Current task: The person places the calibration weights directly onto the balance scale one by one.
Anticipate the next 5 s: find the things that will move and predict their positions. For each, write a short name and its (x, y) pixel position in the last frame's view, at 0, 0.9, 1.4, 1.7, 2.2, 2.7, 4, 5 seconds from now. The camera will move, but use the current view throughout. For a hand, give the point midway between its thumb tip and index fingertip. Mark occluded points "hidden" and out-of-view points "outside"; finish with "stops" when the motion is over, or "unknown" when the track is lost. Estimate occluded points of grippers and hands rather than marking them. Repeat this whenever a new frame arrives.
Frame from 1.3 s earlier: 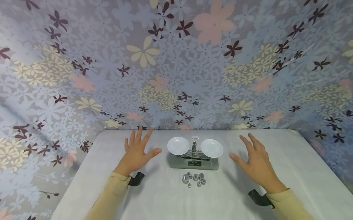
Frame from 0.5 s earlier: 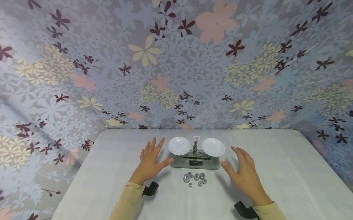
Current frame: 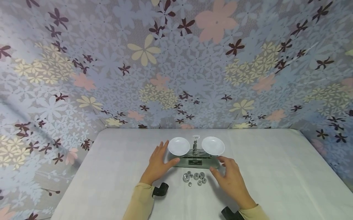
medium steel calibration weight: (202, 175) (202, 175) (202, 176) (202, 176) (202, 175) (199, 175) (206, 155) (209, 145)
left hand: (177, 149) (179, 154) stops
right hand: (218, 161) (206, 171) (205, 174) (206, 172) (206, 171) (205, 171) (210, 153) (214, 142)

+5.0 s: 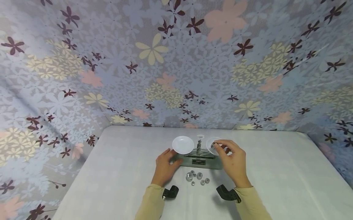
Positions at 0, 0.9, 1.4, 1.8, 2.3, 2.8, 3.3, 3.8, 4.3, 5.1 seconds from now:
right hand: (218, 143) (224, 142) (224, 143) (225, 143) (225, 140) (220, 144) (210, 153) (205, 160) (202, 168) (202, 173)

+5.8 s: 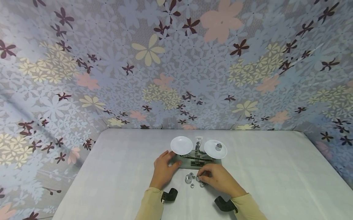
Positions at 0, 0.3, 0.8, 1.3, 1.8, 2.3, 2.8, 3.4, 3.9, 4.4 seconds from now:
medium steel calibration weight: (198, 178) (198, 178) (197, 178) (196, 177) (196, 177) (196, 176) (197, 173) (200, 168) (203, 163) (208, 158)
right hand: (202, 175) (202, 175) (201, 174) (201, 173) (200, 173) (200, 172) (201, 170) (204, 165) (208, 160) (213, 155)

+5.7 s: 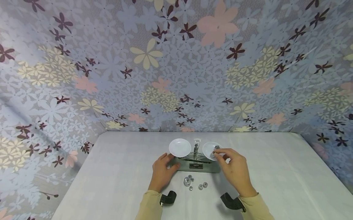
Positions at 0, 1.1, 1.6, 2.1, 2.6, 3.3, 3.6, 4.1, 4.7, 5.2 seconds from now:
right hand: (219, 152) (223, 151) (223, 151) (224, 150) (220, 152) (213, 164) (211, 170) (210, 174) (209, 178) (208, 180)

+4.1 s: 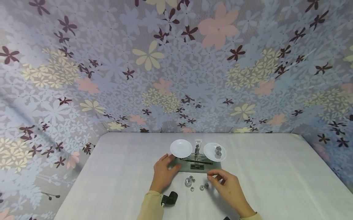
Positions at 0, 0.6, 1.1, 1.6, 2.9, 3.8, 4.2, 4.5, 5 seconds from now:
small steel calibration weight: (206, 186) (206, 186) (206, 186) (206, 186) (206, 186) (206, 183) (206, 180) (206, 176) (207, 167)
right hand: (211, 174) (210, 179) (209, 181) (209, 183) (210, 182) (210, 180) (210, 176) (210, 173) (212, 166)

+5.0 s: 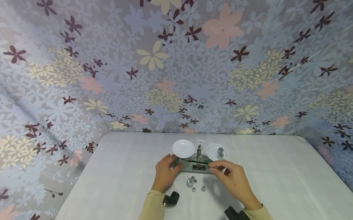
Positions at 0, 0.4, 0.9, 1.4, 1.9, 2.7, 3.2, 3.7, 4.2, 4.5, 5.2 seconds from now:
small steel calibration weight: (210, 168) (210, 164) (211, 159) (212, 154) (213, 150) stops
right hand: (214, 167) (213, 163) (214, 157) (215, 152) (216, 148) (216, 147) (216, 147) (217, 148) (216, 155) (213, 162) (210, 172)

